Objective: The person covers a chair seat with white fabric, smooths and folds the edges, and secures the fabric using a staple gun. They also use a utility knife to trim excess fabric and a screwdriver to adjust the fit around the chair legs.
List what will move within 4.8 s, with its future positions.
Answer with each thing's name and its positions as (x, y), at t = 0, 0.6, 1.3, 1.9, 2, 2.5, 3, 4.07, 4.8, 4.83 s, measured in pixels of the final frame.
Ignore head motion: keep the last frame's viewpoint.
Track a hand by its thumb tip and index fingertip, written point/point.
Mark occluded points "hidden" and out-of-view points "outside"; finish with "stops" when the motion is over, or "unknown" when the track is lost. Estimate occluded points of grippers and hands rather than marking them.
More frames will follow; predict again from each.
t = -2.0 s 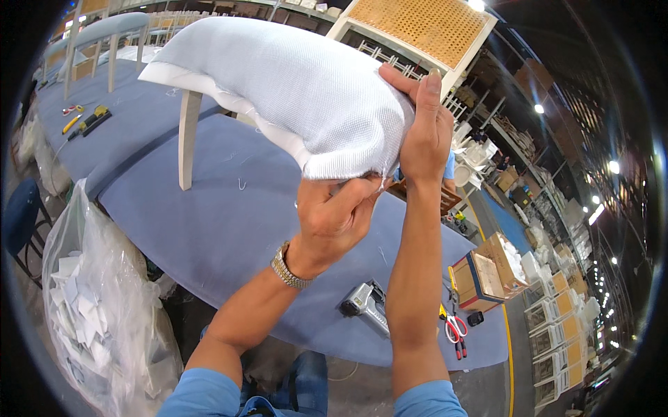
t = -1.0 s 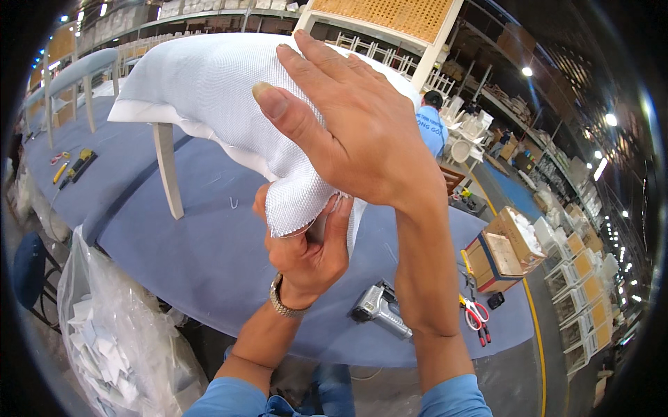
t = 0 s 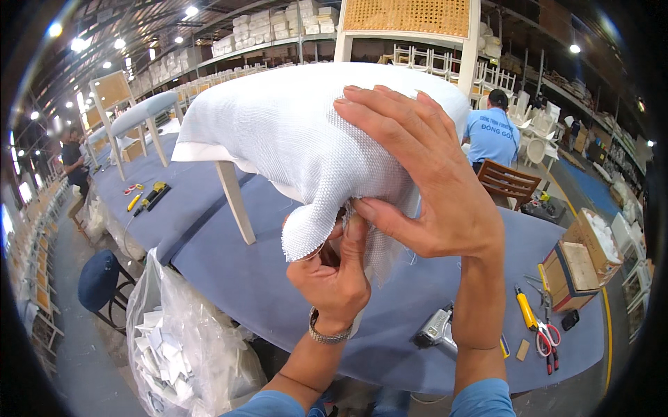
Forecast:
white seat fabric: (308, 125) (295, 126) (300, 139) (272, 143) (269, 143) (270, 137) (278, 139) (283, 146) (314, 145) (315, 143)
silver pneumatic staple gun: (438, 329) (438, 329) (437, 334) (501, 302) (518, 296) (392, 298) (367, 294) (450, 313) (442, 378) (442, 378)
left hand: (355, 224)/(343, 216) (307, 204)/(315, 185) (362, 201)/(370, 187) (377, 204)/(387, 189) (379, 205)/(389, 191) (382, 203)/(393, 192) (375, 206)/(387, 198) (371, 207)/(377, 199) (336, 202)/(355, 192) (336, 202)/(356, 191)
right hand: (376, 206)/(348, 111) (363, 192)/(339, 118) (443, 341)/(452, 311) (487, 301)/(492, 292) (495, 295)/(509, 274) (450, 293)/(430, 234) (440, 302)/(417, 235) (460, 325)/(469, 294) (366, 220)/(384, 118) (361, 226)/(381, 119)

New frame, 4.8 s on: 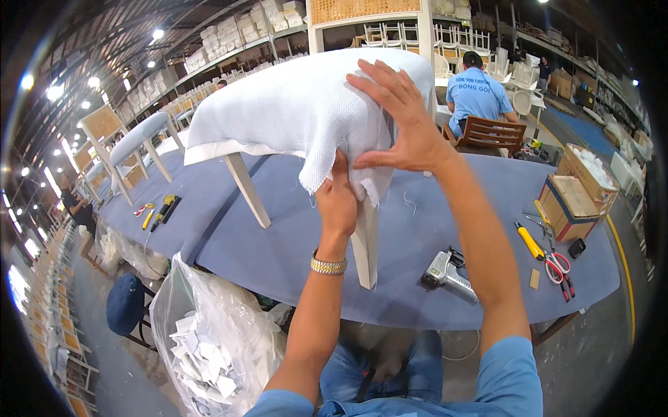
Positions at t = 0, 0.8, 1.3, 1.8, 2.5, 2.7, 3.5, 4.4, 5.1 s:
white seat fabric: (308, 112) (317, 108) (293, 109) (291, 116) (319, 114) (330, 116) (335, 105) (401, 141) (401, 141)
silver pneumatic staple gun: (450, 274) (450, 274) (441, 255) (343, 217) (341, 215) (348, 217) (469, 258) (476, 259) (495, 245)
left hand: (332, 151)/(346, 145) (344, 158)/(347, 151) (351, 152)/(358, 147) (361, 156)/(366, 153) (363, 156)/(365, 153) (360, 157)/(365, 154) (377, 187)/(370, 188) (509, 349)/(529, 331) (438, 215)/(416, 184)
right hand: (354, 162)/(350, 83) (439, 249)/(446, 223) (450, 261)/(455, 246) (425, 211)/(408, 163) (418, 214)/(389, 166) (422, 216)/(396, 169) (452, 270)/(459, 247) (458, 269)/(466, 249) (484, 249)/(489, 230)

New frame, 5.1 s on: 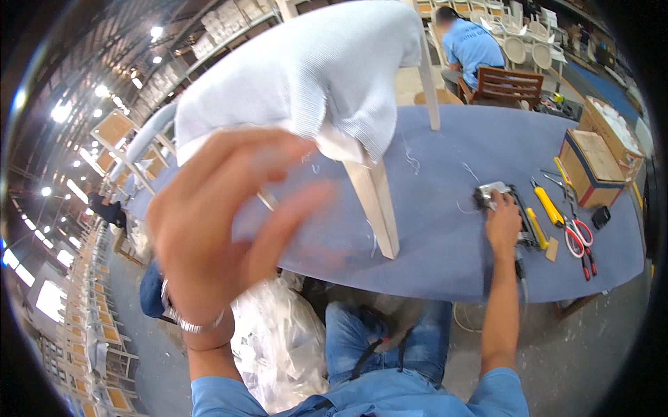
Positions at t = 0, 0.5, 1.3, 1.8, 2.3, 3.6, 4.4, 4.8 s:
white seat fabric: (303, 78) (295, 64) (391, 19) outside (416, 10) (430, 13) (429, 17) (427, 20)
left hand: (330, 185)/(300, 151) (330, 140)/(306, 165) (429, 110)/(409, 105) (421, 25)/(438, 34) (408, 56)/(445, 51) (409, 67)/(436, 53) (412, 71)/(434, 56) (415, 72)/(429, 52)
right hand: (492, 212)/(497, 191) (489, 209)/(498, 190) (495, 201)/(502, 191) (408, 65)/(401, 88) (401, 70)/(393, 91) (421, 80)/(424, 95) (415, 93)/(404, 80) (407, 94)/(410, 112)

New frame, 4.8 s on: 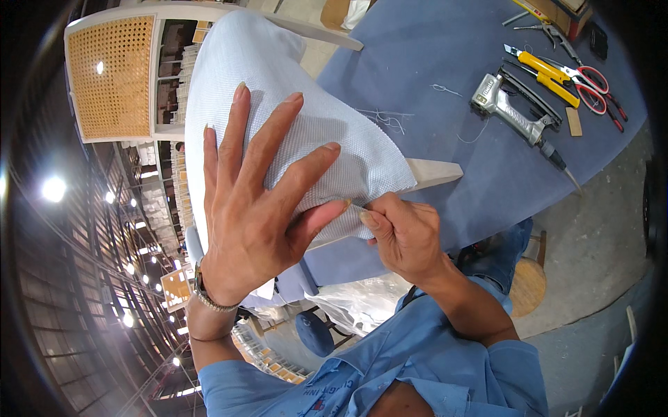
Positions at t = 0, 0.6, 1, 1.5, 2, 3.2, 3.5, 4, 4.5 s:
white seat fabric: (277, 136) (282, 130) (282, 135) (282, 132) (270, 132) (264, 154) (253, 156) (235, 172) (253, 177)
silver pneumatic staple gun: (514, 108) (514, 108) (514, 108) (514, 108) (514, 108) (514, 108) (514, 108) (514, 108) (502, 102)
left hand: (341, 212)/(324, 155) (344, 215)/(321, 154) (344, 212)/(324, 152) (344, 216)/(322, 148) (356, 208)/(298, 123) (367, 201)/(363, 155) (383, 184)/(384, 169) (401, 168)/(390, 148) (405, 170)/(392, 146)
right hand: (355, 220)/(370, 219) (360, 217)/(389, 215) (368, 249)/(398, 213) (356, 219)/(388, 219) (360, 217)/(390, 213) (378, 203)/(386, 203) (383, 199)/(394, 202) (348, 190)/(363, 142) (509, 122)/(503, 93)

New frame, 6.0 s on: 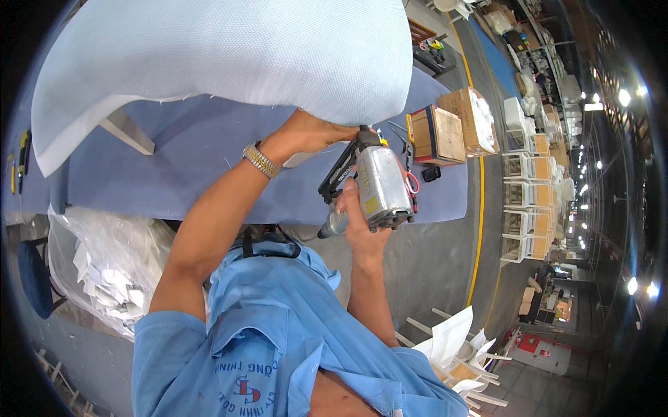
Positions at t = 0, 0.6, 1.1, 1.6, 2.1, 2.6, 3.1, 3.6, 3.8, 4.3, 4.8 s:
white seat fabric: (235, 52) (258, 61) (269, 69) (275, 91) (253, 35) (264, 21) (260, 18) (272, 26) (282, 24) (260, 20) (233, 28)
silver pneumatic staple gun: (374, 186) (380, 184) (382, 189) (383, 193) (373, 164) (350, 179) (346, 181) (346, 191) stops
left hand: (354, 137)/(357, 130) (368, 138)/(371, 121) (359, 138)/(362, 121) (349, 149)/(350, 129) (344, 124)/(350, 111) (353, 115)/(331, 94) (318, 120)/(301, 92) (276, 110)/(270, 87) (290, 116)/(282, 87) (314, 127)/(309, 105) (358, 122)/(359, 106)
right hand: (349, 186)/(374, 161) (347, 180)/(383, 150) (352, 176)/(383, 149) (352, 177)/(385, 149) (345, 163)/(377, 127) (342, 189)/(358, 162) (339, 192)/(343, 173) (553, 244)/(545, 237) (556, 241)/(545, 240) (558, 287)/(551, 282) outside

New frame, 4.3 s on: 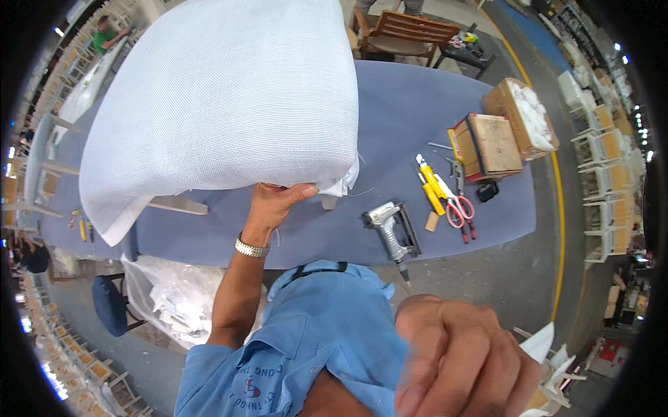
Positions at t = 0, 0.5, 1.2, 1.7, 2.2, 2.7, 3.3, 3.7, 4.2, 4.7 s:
white seat fabric: (230, 104) (215, 116) (233, 112) (241, 103) (246, 103) (247, 101) (239, 104) (239, 104) (246, 99) (248, 99)
silver pneumatic staple gun: (390, 229) (390, 229) (390, 229) (386, 212) (358, 245) (346, 237) (344, 233) (348, 230) (343, 233) (355, 225)
left hand: (313, 190)/(307, 167) (345, 180)/(347, 160) (345, 191)/(348, 177) (334, 176)/(340, 165) (331, 177)/(329, 168) (319, 183)/(319, 174) (324, 170)/(322, 161) (321, 166)/(321, 152) (317, 170)/(315, 154) (324, 168)/(328, 154)
right hand: outside (190, 69)/outside (421, 171)/(441, 157) (382, 229)/(400, 209) (339, 245)/(370, 213) (326, 236)/(360, 204) (332, 228)/(365, 204) (330, 224)/(369, 202) (328, 224)/(366, 202) (337, 216)/(371, 193)

